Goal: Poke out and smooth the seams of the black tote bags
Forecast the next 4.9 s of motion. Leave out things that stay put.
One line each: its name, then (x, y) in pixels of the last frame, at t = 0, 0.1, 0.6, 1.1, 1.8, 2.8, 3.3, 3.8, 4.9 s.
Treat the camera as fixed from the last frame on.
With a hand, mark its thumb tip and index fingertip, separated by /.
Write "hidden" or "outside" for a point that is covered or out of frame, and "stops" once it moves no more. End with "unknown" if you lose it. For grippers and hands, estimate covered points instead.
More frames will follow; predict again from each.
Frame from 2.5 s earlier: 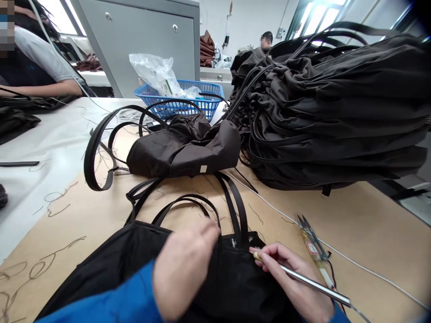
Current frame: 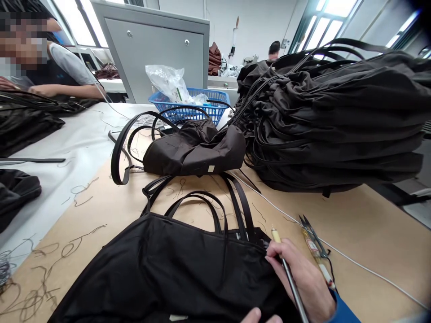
black tote bag with plaid lining: (182, 274) (185, 277) (195, 279) (201, 284) (219, 295) (206, 275) (216, 271) (196, 282) (196, 271)
metal pen tool with yellow tip: (290, 278) (306, 276) (296, 255) (301, 271) (282, 305) hidden hidden hidden (163, 289)
right hand: (274, 255)/(269, 258) (288, 254)/(284, 254) (287, 234)/(282, 234) (288, 246)/(285, 247) (268, 289)/(263, 295) unknown

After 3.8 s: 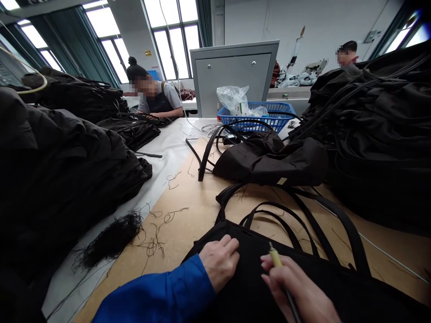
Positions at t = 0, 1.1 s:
black tote bag with plaid lining: (273, 283) (278, 270)

